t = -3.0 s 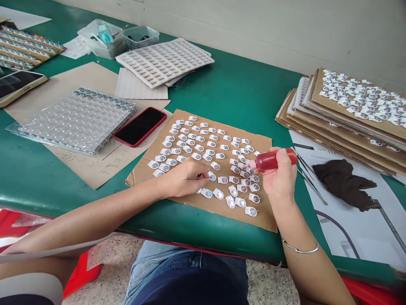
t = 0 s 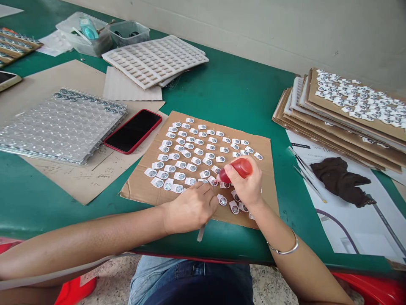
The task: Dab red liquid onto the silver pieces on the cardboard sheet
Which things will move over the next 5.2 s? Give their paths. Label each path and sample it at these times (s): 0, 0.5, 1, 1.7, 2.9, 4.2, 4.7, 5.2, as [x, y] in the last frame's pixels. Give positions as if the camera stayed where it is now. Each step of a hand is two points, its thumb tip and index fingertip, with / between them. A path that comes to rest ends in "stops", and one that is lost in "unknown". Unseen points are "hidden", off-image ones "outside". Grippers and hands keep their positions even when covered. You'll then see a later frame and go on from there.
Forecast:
red liquid squeeze bottle: [235, 170] [236, 169] [236, 169] [238, 169] [259, 174] [241, 200] [232, 211] [230, 213]
metal tweezers: [204, 219] [204, 219] [205, 219] [203, 214] [205, 173] [198, 173] stops
left hand: [212, 202]/[209, 207] [212, 201]/[209, 206] [211, 201]/[208, 206] [208, 200]/[205, 206] [210, 183]/[211, 186] [207, 183]/[209, 185] stops
right hand: [225, 166]/[234, 165] [226, 164]/[235, 164] [226, 164]/[235, 163] [228, 164]/[237, 162] [245, 172]/[254, 162] [229, 198]/[239, 188] [219, 208]/[229, 197] [217, 210]/[227, 199]

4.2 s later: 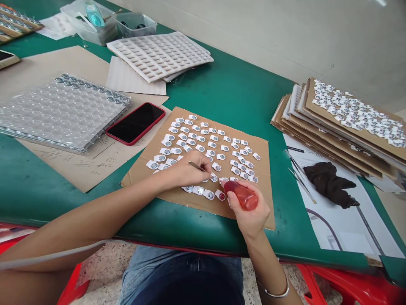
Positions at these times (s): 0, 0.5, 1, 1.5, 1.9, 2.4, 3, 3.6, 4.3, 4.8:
red liquid squeeze bottle: [240, 195] [232, 204] [230, 206] [230, 206] [228, 207] [235, 205] [248, 177] [245, 178] stops
right hand: [229, 193]/[239, 184] [219, 202]/[230, 191] [217, 203]/[228, 192] [216, 203]/[227, 192] [216, 206]/[224, 194] [224, 202]/[234, 191] [246, 172]/[245, 171] [241, 173]/[243, 172] stops

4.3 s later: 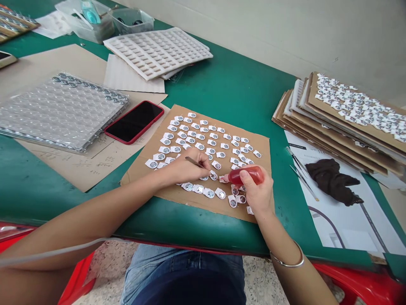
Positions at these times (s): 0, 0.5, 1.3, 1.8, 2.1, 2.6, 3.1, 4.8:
right hand: [240, 171]/[243, 171] [239, 171]/[242, 172] [238, 173]/[241, 172] [236, 175]/[240, 172] [234, 178]/[240, 173] [235, 180]/[242, 174] [232, 181]/[239, 174] unknown

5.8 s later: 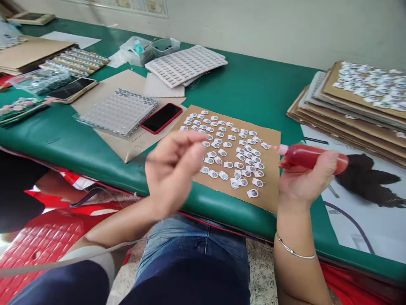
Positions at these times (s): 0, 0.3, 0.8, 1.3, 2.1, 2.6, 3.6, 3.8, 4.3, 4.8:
red liquid squeeze bottle: [311, 158] [321, 151] [289, 140] [256, 149] [251, 150] [232, 158] [230, 159] [230, 159] [231, 158] [234, 158]
metal tweezers: hidden [179, 157] [170, 166] [199, 177] [198, 182] [196, 200] stops
right hand: [342, 154]/[314, 151] [350, 144]/[318, 146] [304, 130]/[282, 137] [268, 138]/[253, 145] [250, 142]/[253, 142] [222, 156]/[226, 155] [220, 156]/[226, 156] [220, 156]/[226, 156] [221, 154]/[228, 155] [222, 153]/[229, 155]

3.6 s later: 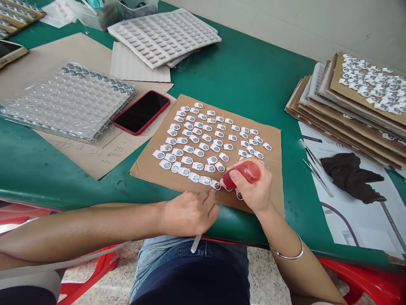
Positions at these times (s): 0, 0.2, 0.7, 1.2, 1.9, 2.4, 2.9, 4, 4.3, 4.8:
red liquid squeeze bottle: [241, 175] [241, 174] [242, 172] [245, 172] [246, 174] [263, 175] [261, 213] [250, 207] stops
metal tweezers: [202, 226] [202, 226] [201, 225] [202, 224] [201, 224] [203, 193] [205, 172] stops
left hand: [214, 208]/[210, 208] [213, 209]/[210, 209] [214, 209]/[210, 208] [214, 207]/[211, 209] [213, 209]/[213, 210] [215, 192]/[212, 199] [217, 184]/[216, 186] stops
right hand: [229, 171]/[234, 169] [229, 171]/[235, 169] [230, 169]/[236, 167] [232, 167]/[237, 166] [232, 171]/[241, 168] [247, 175]/[253, 168] [250, 209]/[261, 202] [237, 204]/[251, 196] stops

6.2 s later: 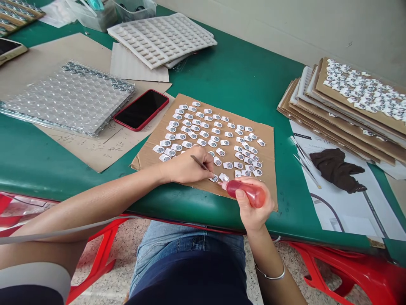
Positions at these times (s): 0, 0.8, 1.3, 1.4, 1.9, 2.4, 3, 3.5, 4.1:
red liquid squeeze bottle: [245, 192] [242, 192] [280, 174] [294, 160] [238, 151] [238, 153] [223, 159] stops
metal tweezers: [201, 164] [202, 163] [197, 152] [192, 146] [184, 177] [184, 179] [186, 208] stops
left hand: [212, 175]/[213, 178] [212, 175]/[212, 178] [215, 169]/[212, 170] [214, 163]/[211, 163] [199, 175]/[199, 179] [197, 177]/[198, 182] [200, 193]/[198, 198] stops
right hand: [236, 189]/[244, 183] [232, 191]/[241, 183] [295, 170]/[281, 164] [313, 155]/[292, 152] [235, 143]/[235, 145] [236, 146]/[236, 147] [211, 157]/[219, 155] stops

